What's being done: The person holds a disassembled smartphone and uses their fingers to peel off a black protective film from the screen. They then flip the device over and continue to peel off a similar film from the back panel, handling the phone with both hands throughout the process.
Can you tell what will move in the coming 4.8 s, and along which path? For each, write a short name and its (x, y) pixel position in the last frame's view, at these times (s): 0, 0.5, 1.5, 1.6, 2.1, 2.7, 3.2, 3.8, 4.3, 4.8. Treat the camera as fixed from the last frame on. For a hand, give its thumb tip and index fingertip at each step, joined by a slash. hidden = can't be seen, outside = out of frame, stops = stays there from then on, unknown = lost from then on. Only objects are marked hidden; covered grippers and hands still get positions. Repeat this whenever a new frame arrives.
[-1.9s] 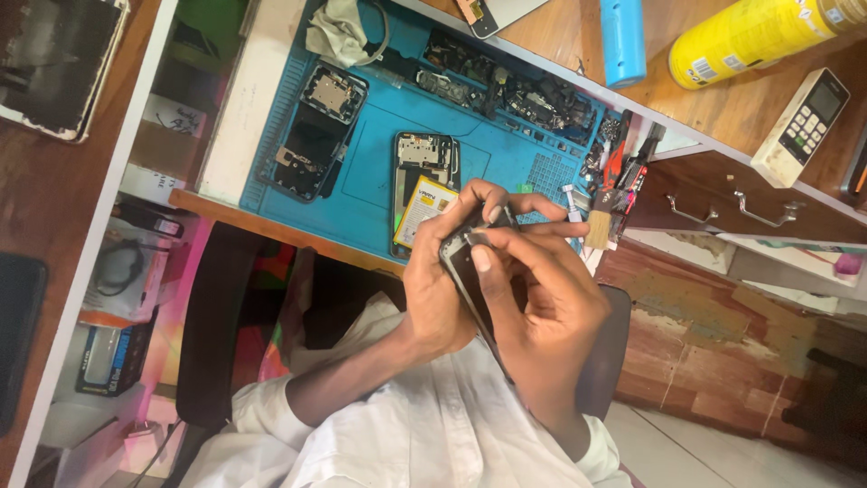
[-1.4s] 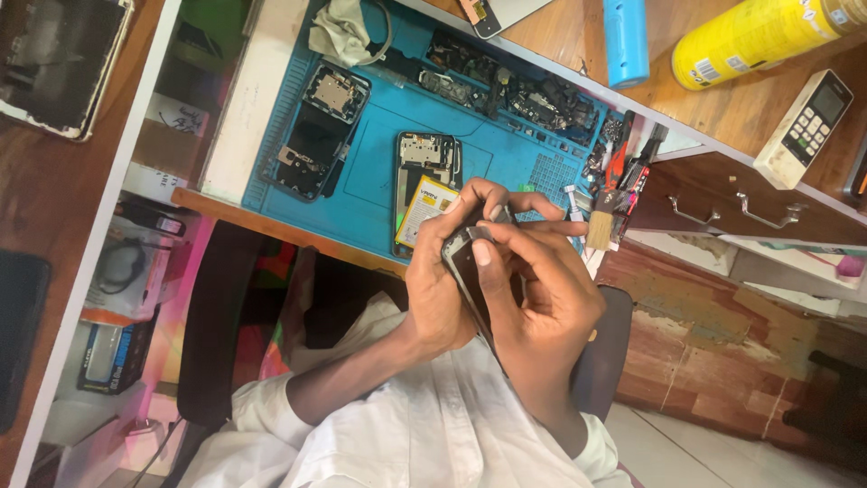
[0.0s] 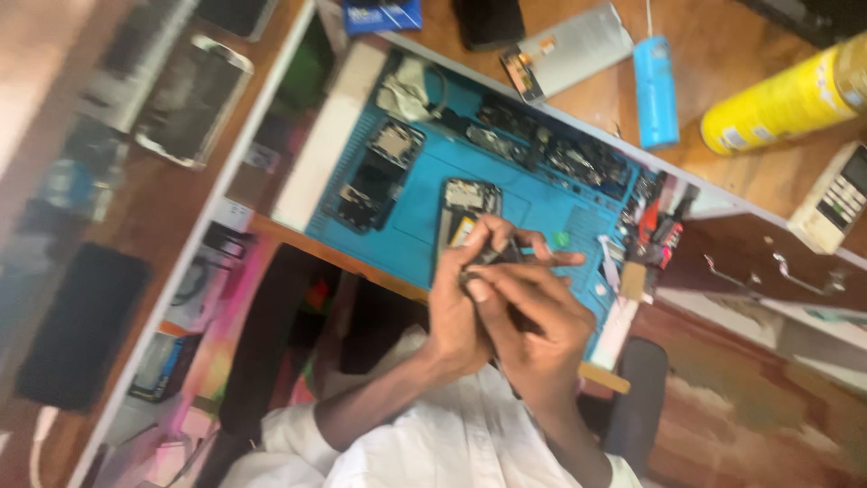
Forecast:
silver and black phone frame: (488, 291) (479, 296) (463, 301) (466, 300) (486, 282) (495, 267) (490, 266) (482, 255) (480, 269) (479, 272)
left hand: (472, 227)/(500, 252) (468, 193)/(504, 221) (404, 157)/(485, 219) (409, 152)/(495, 218) (445, 158)/(518, 201) (450, 189)/(503, 210) (454, 193)/(502, 212) (452, 206)/(486, 222) (452, 206)/(488, 228) (451, 207)/(487, 233)
right hand: (481, 285)/(489, 265) (474, 250)/(482, 232) (757, 276)/(746, 267) (803, 305)/(790, 302) (785, 301)/(781, 291) (494, 248)/(505, 224) (490, 246)/(501, 224) (470, 265)/(479, 243) (476, 266)/(490, 242) (477, 266)/(490, 245)

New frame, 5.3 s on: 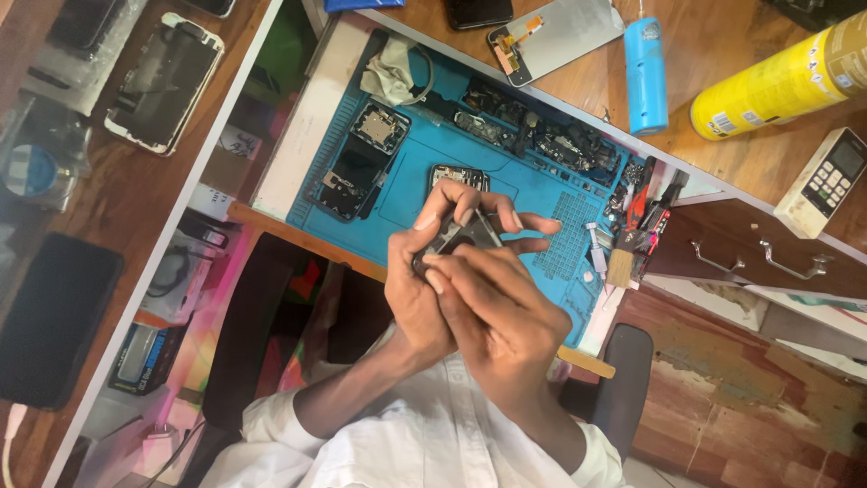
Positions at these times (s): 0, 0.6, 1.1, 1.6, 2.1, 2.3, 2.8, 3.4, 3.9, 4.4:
silver and black phone frame: (463, 247) (455, 271) (463, 252) (473, 281) (483, 292) (482, 292) (481, 291) (478, 289) (472, 274) (476, 302)
small metal razor blade: hidden (457, 240) (460, 244) (463, 248) (466, 252) (460, 256) (461, 253) (467, 249) (471, 248) (475, 247)
left hand: (430, 214)/(468, 226) (431, 217)/(468, 228) (430, 211)/(469, 229) (411, 216)/(517, 239) (403, 199)/(506, 230) (406, 200)/(498, 237) (408, 198)/(492, 237) (414, 200)/(491, 236) (423, 203)/(483, 238) (430, 198)/(489, 240)
right hand: (438, 275)/(442, 255) (461, 257)/(478, 233) (443, 277)/(453, 257) (477, 278)/(484, 255) (475, 271)/(493, 246) (466, 271)/(481, 249) (468, 268)/(483, 244) (470, 264)/(489, 240) (457, 280)/(466, 261) (480, 264)/(490, 242)

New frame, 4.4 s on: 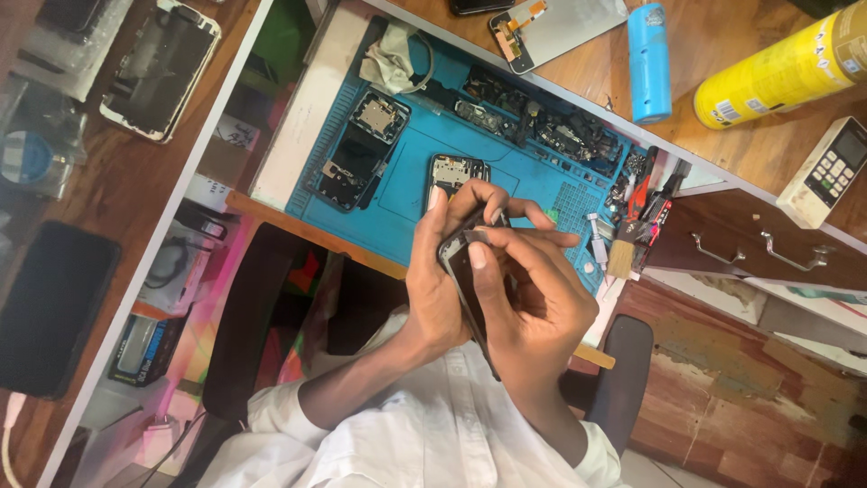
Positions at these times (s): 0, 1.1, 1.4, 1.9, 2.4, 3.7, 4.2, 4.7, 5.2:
silver and black phone frame: (477, 291) (469, 307) (456, 286) (473, 256) (476, 284) (461, 277) (464, 270) (466, 260) (459, 241)
small metal razor blade: (475, 236) hidden hidden hidden (485, 199) hidden hidden hidden hidden
left hand: (431, 187)/(490, 229) (442, 170)/(492, 228) (401, 141)/(466, 205) (431, 177)/(501, 140) (456, 205)/(525, 189) (445, 198)/(507, 193) (452, 187)/(515, 180) (444, 176)/(503, 165) (431, 153)/(493, 147)
right hand: (481, 253)/(491, 231) (458, 268)/(456, 249) (511, 293)/(524, 280) (482, 268)/(482, 247) (495, 214)/(509, 193) (461, 242)/(465, 222) (476, 222)/(481, 204) (458, 240)/(461, 218) (429, 289)/(430, 265)

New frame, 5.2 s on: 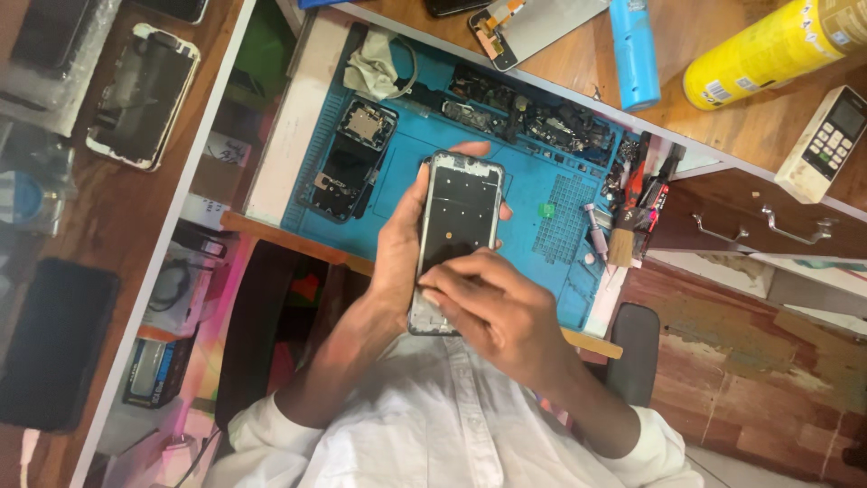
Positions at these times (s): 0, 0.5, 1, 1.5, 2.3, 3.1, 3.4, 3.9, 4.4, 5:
silver and black phone frame: (455, 244) (462, 231) (444, 225) (457, 225) (450, 213) (491, 189) (499, 207) (508, 251) (488, 265) (482, 264)
small metal razor blade: hidden hidden hidden hidden hidden hidden hidden hidden (506, 177) (488, 174)
left hand: (421, 158)/(483, 147) (417, 152)/(476, 134) (394, 150)/(451, 128) (410, 147)/(468, 127) (406, 141)/(456, 121) (442, 109)/(501, 86) (454, 116)/(532, 97) (475, 152)/(566, 147) (453, 180)/(522, 173) (456, 182)/(515, 190)
right hand: (429, 295)/(428, 271) (443, 273)/(441, 251) (426, 289)/(423, 267) (448, 280)/(448, 256) (443, 269)/(448, 248) (815, 263)/(762, 250) (625, 219)/(595, 218) (664, 204)/(636, 209) (513, 200)/(529, 170) (495, 193)/(504, 169)

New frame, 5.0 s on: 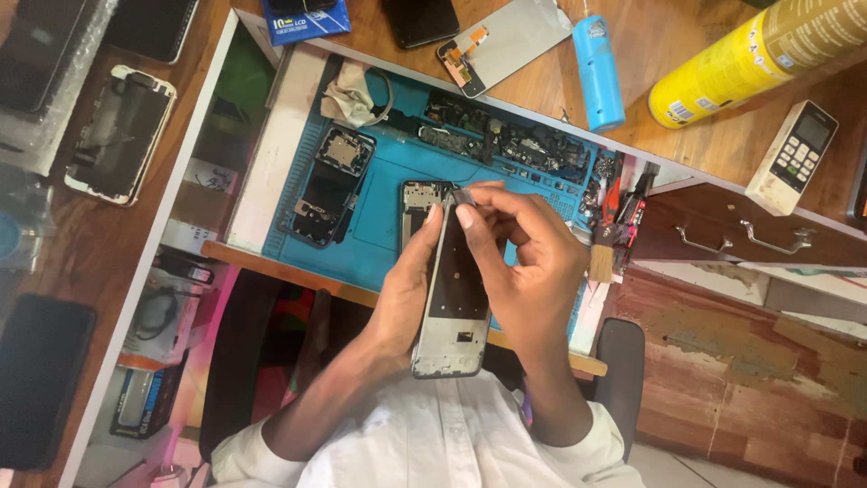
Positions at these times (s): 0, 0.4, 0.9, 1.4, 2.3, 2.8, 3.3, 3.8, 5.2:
silver and black phone frame: (459, 285) (460, 285) (448, 281) (443, 277) (424, 255) (440, 238) (445, 230) (443, 229) (462, 241)
left hand: (431, 205)/(490, 211) (430, 214)/(486, 216) (418, 203)/(478, 183) (415, 194)/(475, 170) (391, 174)/(446, 153) (392, 161)/(452, 137) (400, 154)/(459, 136) (402, 157)/(457, 141) (427, 176)/(468, 162)
right hand: (467, 215)/(475, 192) (468, 214)/(475, 191) (446, 233)/(451, 209) (437, 238)/(439, 215) (401, 301)/(396, 278) (420, 301)/(414, 278) (420, 312)/(412, 289) (433, 301)/(420, 282) (550, 204)/(536, 219)

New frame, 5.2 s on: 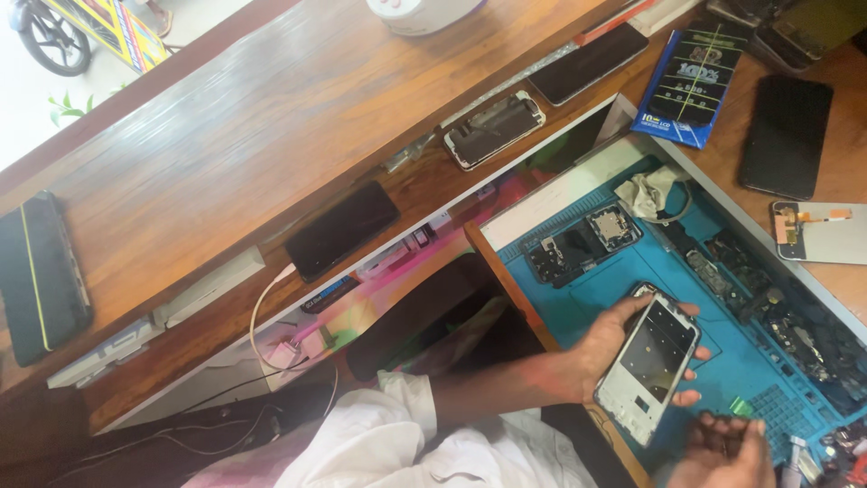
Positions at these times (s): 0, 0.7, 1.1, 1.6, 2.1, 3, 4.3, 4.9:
silver and black phone frame: (646, 369) (597, 338) (608, 361) (645, 384) (661, 384) (658, 399) (642, 404) (640, 406)
small metal razor blade: hidden (650, 469) hidden hidden hidden hidden (714, 346) (703, 349)
left hand: (653, 291)/(707, 307) (601, 270)/(648, 285) (613, 287)/(661, 302) (654, 309)/(726, 325) (663, 294)/(748, 312) (657, 330)/(741, 331) (657, 340)/(714, 349) (667, 340)/(718, 353)
right hand: (763, 409)/(733, 411) (712, 458)/(724, 446) outside/(659, 471) outside/(664, 462) (644, 486)/(675, 460) (739, 473)/(701, 439) (704, 368)/(734, 352) (690, 367)/(708, 347)

